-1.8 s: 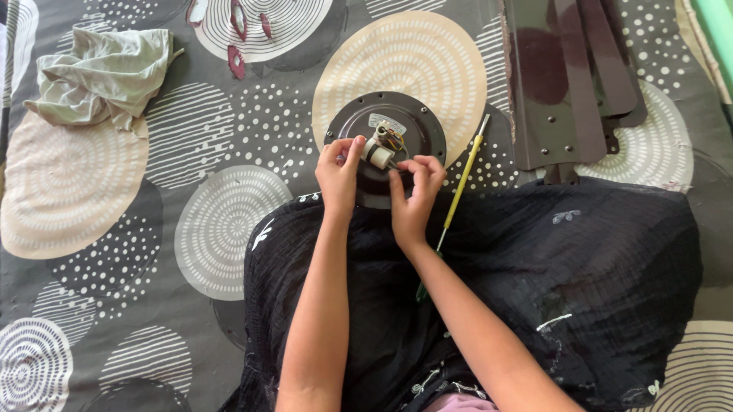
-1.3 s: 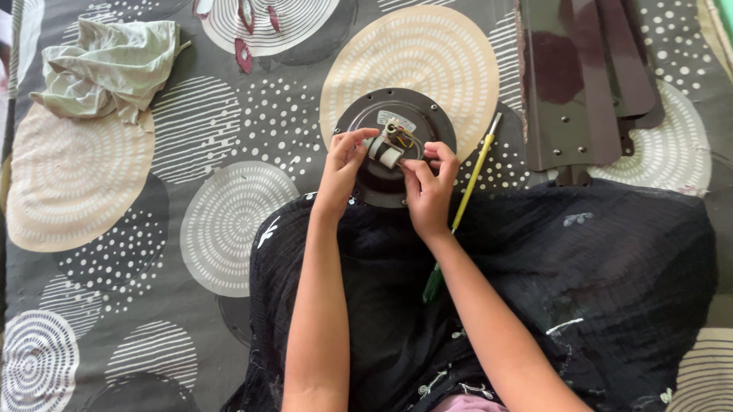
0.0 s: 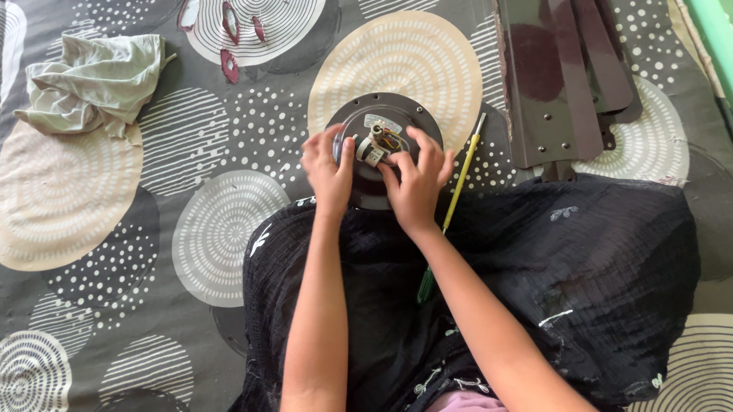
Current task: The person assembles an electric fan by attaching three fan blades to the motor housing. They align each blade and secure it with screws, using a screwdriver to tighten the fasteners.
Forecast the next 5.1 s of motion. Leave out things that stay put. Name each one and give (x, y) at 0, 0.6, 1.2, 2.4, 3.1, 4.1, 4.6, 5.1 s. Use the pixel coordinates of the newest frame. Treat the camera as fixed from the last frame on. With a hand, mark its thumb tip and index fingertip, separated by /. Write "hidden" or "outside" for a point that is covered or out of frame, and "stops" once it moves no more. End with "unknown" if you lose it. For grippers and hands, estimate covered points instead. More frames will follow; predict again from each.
round brown fan motor housing: (383, 147) (373, 130) (348, 67) stops
yellow screwdriver with green handle: (452, 206) (452, 206) (452, 206) (457, 213) (401, 194) (260, 122) (260, 122) (255, 160)
brown fan blade: (547, 71) (547, 71) (547, 71) outside outside outside outside outside
left hand: (350, 141)/(337, 129) (328, 166)/(306, 151) (309, 145)/(315, 138) (459, 214)/(446, 206) (404, 172)/(408, 196) (261, 144)/(259, 136) (300, 102)/(273, 92) (316, 131)/(316, 147)
right hand: (381, 167)/(393, 162) (396, 144)/(418, 119) (394, 96)/(403, 50) (526, 91)/(510, 86) (466, 86)/(468, 77) (464, 103)/(465, 98) (464, 92)/(458, 101) (470, 68)/(466, 73)

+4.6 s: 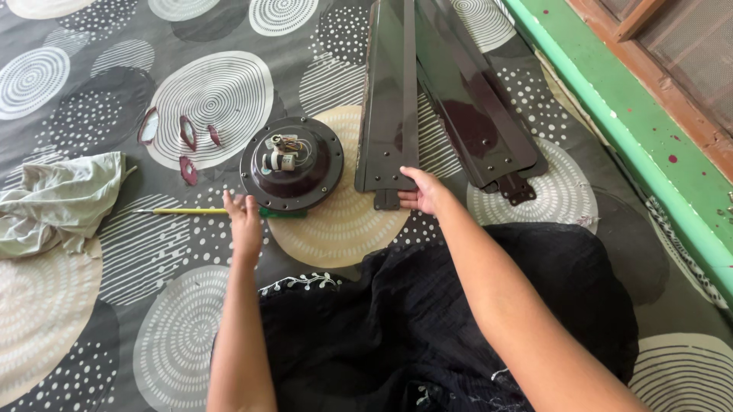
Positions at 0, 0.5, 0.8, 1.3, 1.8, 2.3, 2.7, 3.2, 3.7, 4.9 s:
round brown fan motor housing: (291, 164) (291, 164) (292, 164) (292, 172) (293, 175) (286, 180) (293, 178) (292, 177) (301, 170) (301, 170)
yellow screwdriver with green handle: (218, 211) (214, 252) stops
brown fan blade: (389, 89) (398, 75) (387, 70) (508, 118) (497, 166) (486, 170) (497, 186) (500, 200) (513, 200) (508, 190)
left hand: (254, 194)/(228, 187) (271, 217)/(274, 231) (290, 193)/(271, 201) (278, 212)/(264, 210) (287, 222)/(276, 225) (289, 216)/(288, 211) (279, 215)/(287, 215) (277, 215)/(286, 216) (332, 175)/(325, 166) (596, 174)/(595, 171)
right hand: (401, 167)/(398, 174) (401, 148)/(399, 152) (401, 134)/(395, 141) (393, 162)/(386, 153) (379, 189)/(372, 182) (377, 217)/(376, 151) (380, 216)/(388, 160) (374, 221)/(389, 166) (451, 179)/(468, 153) outside

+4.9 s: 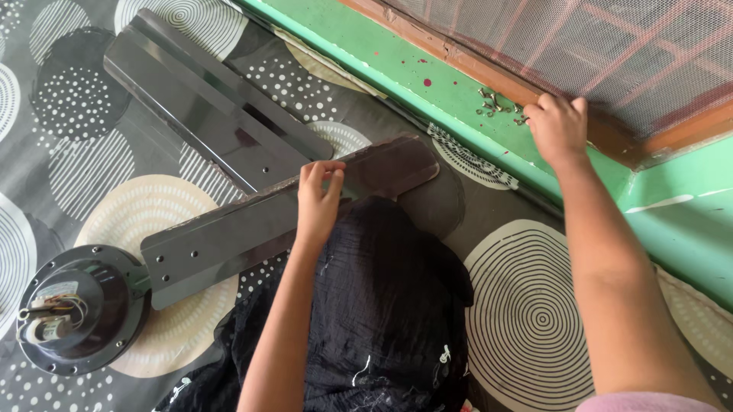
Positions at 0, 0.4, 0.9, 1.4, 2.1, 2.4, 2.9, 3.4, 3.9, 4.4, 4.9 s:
small metal screw: (521, 119) (536, 117) (527, 118) (322, 182) (177, 320) (184, 320) (192, 315) (190, 319) (194, 311) (156, 322) (154, 321)
left hand: (340, 172)/(341, 167) (333, 179)/(336, 174) (322, 184)/(325, 179) (306, 205)/(305, 193) (171, 321)/(173, 311) (175, 325)/(175, 317) (183, 322)/(184, 314) (179, 324)/(180, 319) (187, 319)/(187, 315) (157, 326)/(156, 318) (150, 327)/(153, 321)
right hand: (527, 121)/(528, 118) (533, 115)/(538, 112) (523, 120)/(525, 119) (332, 182)/(331, 179) (183, 325)/(166, 324) (190, 323)/(184, 320) (199, 317)/(195, 312) (198, 320)/(188, 310) (200, 312)/(195, 305) (159, 326)/(155, 321) (155, 325)/(149, 322)

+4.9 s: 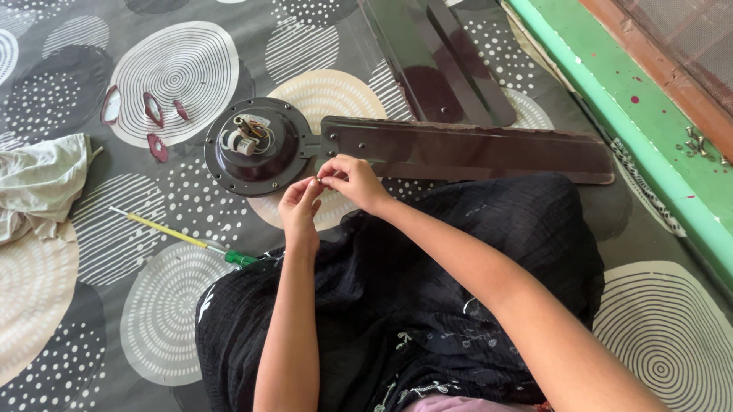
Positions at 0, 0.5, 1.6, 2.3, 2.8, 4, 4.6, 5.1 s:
small metal screw: (318, 180) (342, 187) (345, 187) (344, 189) (343, 189) (338, 141) stops
left hand: (313, 183)/(313, 180) (340, 192)/(345, 191) (338, 190)/(342, 188) (343, 192)/(343, 185) (341, 191)/(340, 187) (295, 184)/(304, 176) (294, 186)/(303, 176) (307, 202)/(305, 182)
right hand: (325, 181)/(322, 176) (351, 189)/(347, 185) (351, 191)/(346, 185) (352, 191)/(346, 185) (350, 193)/(347, 186) (342, 129)/(343, 133) (341, 128)/(344, 129) (338, 134)/(341, 134)

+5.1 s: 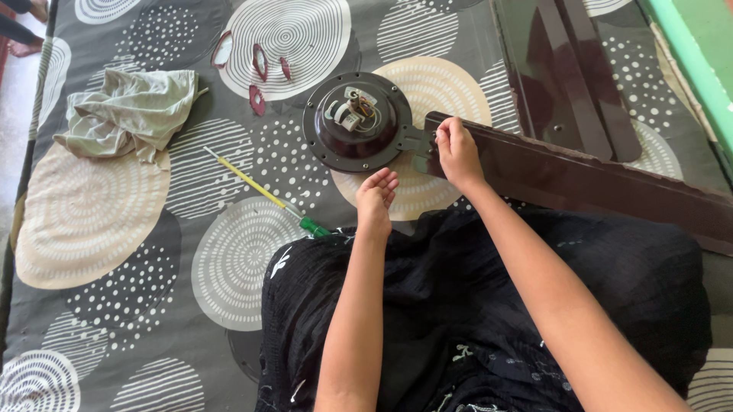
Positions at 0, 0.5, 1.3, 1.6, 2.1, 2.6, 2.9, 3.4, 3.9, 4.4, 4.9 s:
small metal screw: (435, 137) (435, 136) (411, 130) (403, 141) hidden hidden hidden hidden hidden hidden (404, 145)
left hand: (387, 191)/(389, 170) (386, 193)/(387, 172) (375, 183)/(384, 176) (372, 182)/(380, 174) (373, 180)/(381, 172) (371, 179)/(379, 171) (371, 179)/(378, 171) (370, 178)/(379, 171) (366, 175)/(375, 168) (357, 170)/(365, 164) (327, 174)/(333, 168)
right hand: (441, 130)/(444, 131) (441, 129)/(443, 130) (418, 133)/(416, 128) (408, 142)/(402, 141) (409, 146)/(398, 147) (403, 146)/(398, 142) (409, 143)/(401, 140) (403, 147)/(407, 145) (403, 147)/(409, 142) (398, 150)/(410, 139) (408, 148)/(408, 139)

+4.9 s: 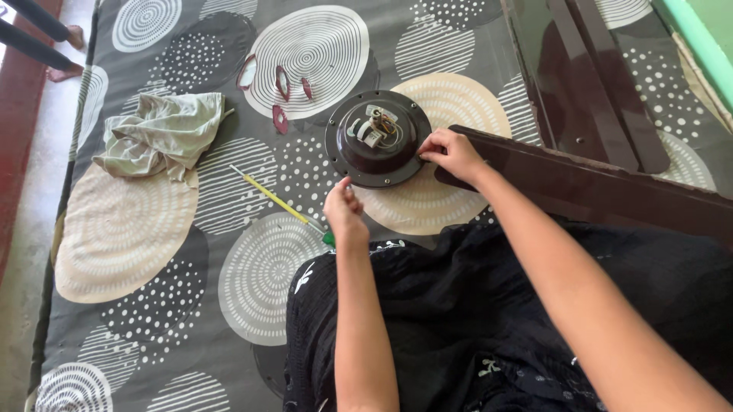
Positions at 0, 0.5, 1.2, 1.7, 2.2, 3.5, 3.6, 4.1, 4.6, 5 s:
left hand: (343, 185)/(349, 179) (354, 192)/(360, 186) (364, 190)/(369, 185) (364, 190)/(369, 185) (367, 189)/(371, 187) (373, 198)/(374, 186) (373, 201)/(371, 187) (389, 210)/(389, 197) (389, 198)/(400, 194) (375, 187)/(383, 193)
right hand: (422, 158)/(422, 150) (419, 160)/(429, 151) (418, 163)/(428, 154) (417, 165)/(418, 153) (414, 164)/(420, 154) (417, 162)/(427, 154) (417, 163)/(422, 153) (418, 162)/(418, 153) (420, 162)/(416, 155) (426, 194)/(419, 188)

